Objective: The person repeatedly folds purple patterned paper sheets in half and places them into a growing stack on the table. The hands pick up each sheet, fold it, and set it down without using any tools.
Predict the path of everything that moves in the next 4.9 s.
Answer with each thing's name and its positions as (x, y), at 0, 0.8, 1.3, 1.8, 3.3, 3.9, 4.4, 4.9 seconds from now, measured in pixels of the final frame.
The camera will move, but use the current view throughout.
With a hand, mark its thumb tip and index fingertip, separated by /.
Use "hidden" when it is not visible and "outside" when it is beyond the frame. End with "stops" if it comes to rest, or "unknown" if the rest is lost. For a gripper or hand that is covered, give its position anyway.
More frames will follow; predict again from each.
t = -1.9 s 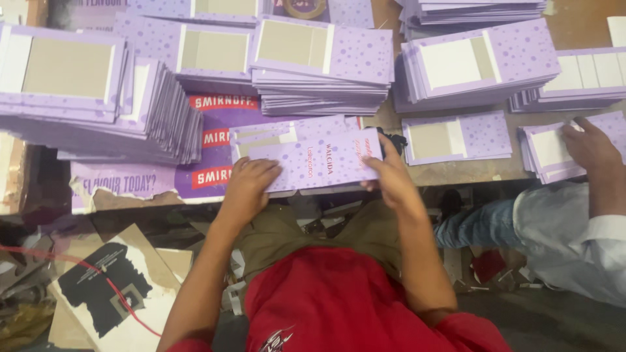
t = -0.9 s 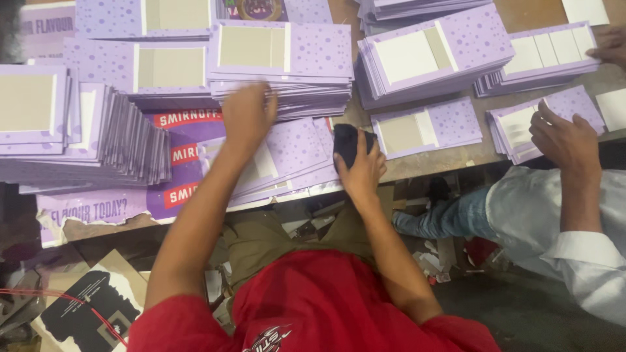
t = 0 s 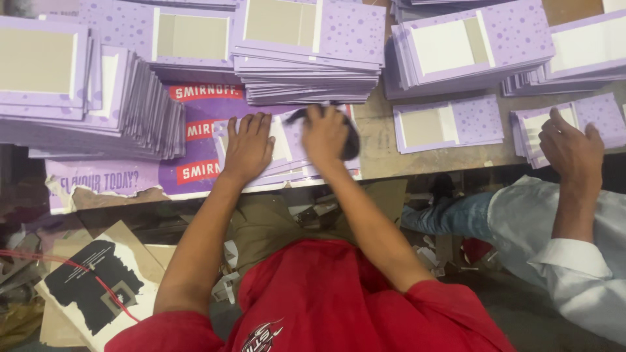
black cloth: (337, 132) (363, 123) (282, 142) (332, 117) (393, 127) stops
left hand: (276, 143)/(267, 113) (287, 148)/(281, 128) (286, 175)/(274, 157) (285, 170)/(262, 122) (289, 174)/(290, 135) (289, 175)/(290, 137) (290, 174)/(290, 136) (292, 176)/(285, 131)
right hand: (304, 123)/(310, 109) (349, 115)/(360, 99) (282, 152)/(285, 132) (335, 104)/(352, 98) (320, 139)/(337, 119) (313, 117)/(337, 107) (325, 146)/(339, 139) (332, 146)/(332, 142)

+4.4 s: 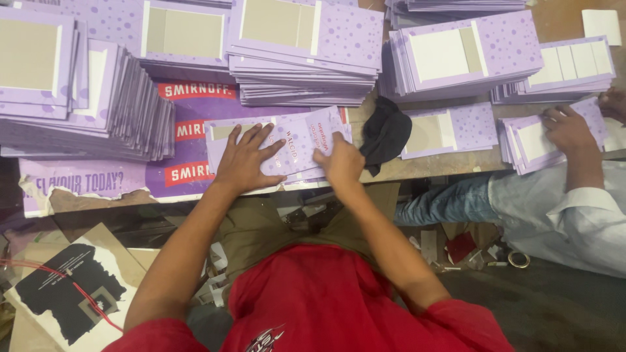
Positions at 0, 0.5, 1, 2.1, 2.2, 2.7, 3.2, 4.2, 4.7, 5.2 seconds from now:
purple dotted paper sheet: (279, 148) (282, 148) (257, 151) (279, 147) (281, 149) (278, 150) (277, 147) (278, 143) (309, 138) (322, 31)
left hand: (284, 180)/(283, 142) (285, 182)/(278, 137) (279, 172)/(272, 141) (275, 167)/(286, 152) (276, 180)/(284, 160) (291, 181)/(293, 140) (288, 173)/(280, 134) (281, 165)/(283, 142) (261, 138)/(254, 116) (240, 54)/(227, 29)
right hand: (318, 152)/(332, 145) (325, 152)/(324, 148) (265, 178)/(276, 160) (331, 135)/(330, 120) (321, 140)/(326, 122) (308, 155)/(314, 133) (301, 160)/(305, 137) (323, 159)/(336, 123) (372, 107)/(366, 110) (403, 24)/(395, 17)

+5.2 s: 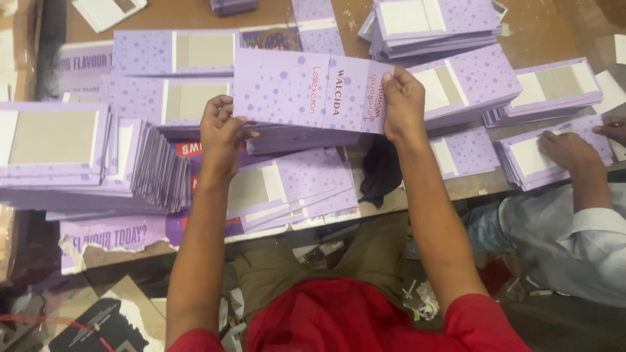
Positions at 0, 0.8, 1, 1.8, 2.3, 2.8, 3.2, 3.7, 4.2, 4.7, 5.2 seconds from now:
black cloth: (379, 171) (379, 171) (379, 171) (381, 162) (317, 190) (313, 184) (358, 184) (340, 192) (374, 196) (302, 205) (327, 174)
purple dotted paper sheet: (313, 91) (300, 86) (300, 88) (292, 90) stops
purple dotted paper sheet: (284, 181) (284, 181) (284, 181) (283, 186) (283, 200) (284, 196) (287, 196) (289, 196) (295, 181) (277, 216) (280, 206)
left hand: (243, 119)/(230, 99) (237, 87)/(249, 69) (226, 85)/(243, 61) (299, 209)/(282, 160) (300, 227)/(285, 174) (299, 224)/(279, 169) (301, 226)/(283, 173) (302, 220)/(283, 174) (277, 181)/(285, 168) (274, 192)/(278, 167) (284, 187)/(280, 171)
right hand: (386, 77)/(378, 71) (368, 102)/(359, 94) (367, 107)/(358, 99) (367, 178)/(400, 152) (313, 203)/(321, 182) (293, 196)/(293, 181) (361, 178)/(372, 167) (333, 188)/(341, 177) (377, 186)/(385, 177) (289, 197)/(296, 182) (325, 159)/(338, 150)

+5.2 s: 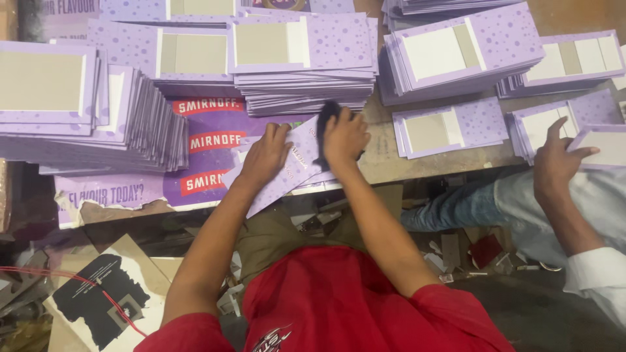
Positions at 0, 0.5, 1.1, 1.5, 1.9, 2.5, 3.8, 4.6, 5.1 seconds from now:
black cloth: (335, 132) (389, 137) stops
purple dotted paper sheet: (286, 163) (297, 149) (288, 156) stops
left hand: (290, 146)/(286, 129) (295, 158)/(296, 147) (317, 183)/(312, 139) (322, 182)/(316, 140) (305, 149)/(296, 132) (296, 146)/(286, 129) (308, 178)/(307, 141) (305, 165)/(299, 125) (319, 177)/(317, 137)
right hand: (332, 119)/(346, 111) (390, 108)/(403, 99) (327, 149)/(341, 128) (319, 148)/(329, 128) (336, 159)/(338, 144) (309, 170)/(318, 154) (321, 142)/(328, 120) (308, 156)/(311, 131) (337, 153)/(345, 139)

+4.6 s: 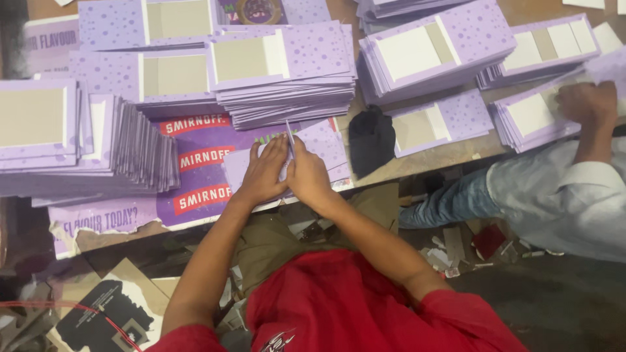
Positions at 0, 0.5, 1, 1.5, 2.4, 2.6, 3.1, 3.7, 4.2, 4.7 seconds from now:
black cloth: (372, 140) (372, 140) (372, 140) (372, 140) (372, 140) (372, 140) (373, 129) (284, 166) (356, 128) (353, 127)
purple dotted paper sheet: (279, 166) (283, 167) (286, 165) (286, 159) (279, 51) (277, 44) (278, 56) stops
left hand: (295, 172)/(286, 135) (311, 184)/(305, 144) (311, 187)/(300, 143) (287, 178)/(294, 162) (218, 74)/(201, 60) (223, 56)/(207, 45) (291, 165)/(272, 132) (294, 186)/(272, 140) (295, 192)/(277, 145) (297, 195)/(290, 146)
right hand: (297, 164)/(298, 139) (326, 159)/(333, 144) (331, 157)/(338, 144) (349, 144)/(335, 137) (348, 58)/(367, 34) (346, 82)/(359, 62) (359, 147)/(380, 125) (281, 184)/(289, 167) (354, 132)/(369, 127) (352, 132)/(367, 126)

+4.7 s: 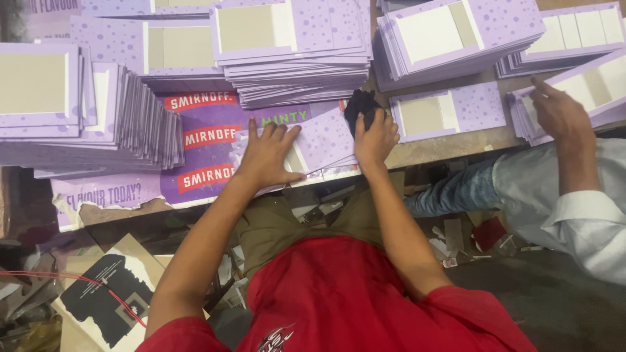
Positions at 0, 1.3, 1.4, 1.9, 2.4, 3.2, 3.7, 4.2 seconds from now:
black cloth: (362, 110) (361, 109) (361, 110) (361, 112) (352, 131) (363, 118) (394, 126) (394, 126)
purple dotted paper sheet: (296, 147) (302, 157) (301, 161) (310, 163) (292, 153) (285, 158) stops
left hand: (300, 180)/(294, 129) (296, 163)/(304, 154) (297, 171)/(303, 162) (298, 177)/(306, 168) (297, 182)/(280, 133) (295, 185)/(283, 134) (296, 185)/(288, 131) (298, 184)/(294, 135)
right hand: (360, 116)/(375, 110) (359, 117)/(374, 110) (359, 116)/(374, 110) (358, 116)/(374, 110) (349, 146)/(358, 135) (361, 128)/(379, 114) (322, 148)/(336, 131) (318, 134)/(336, 126)

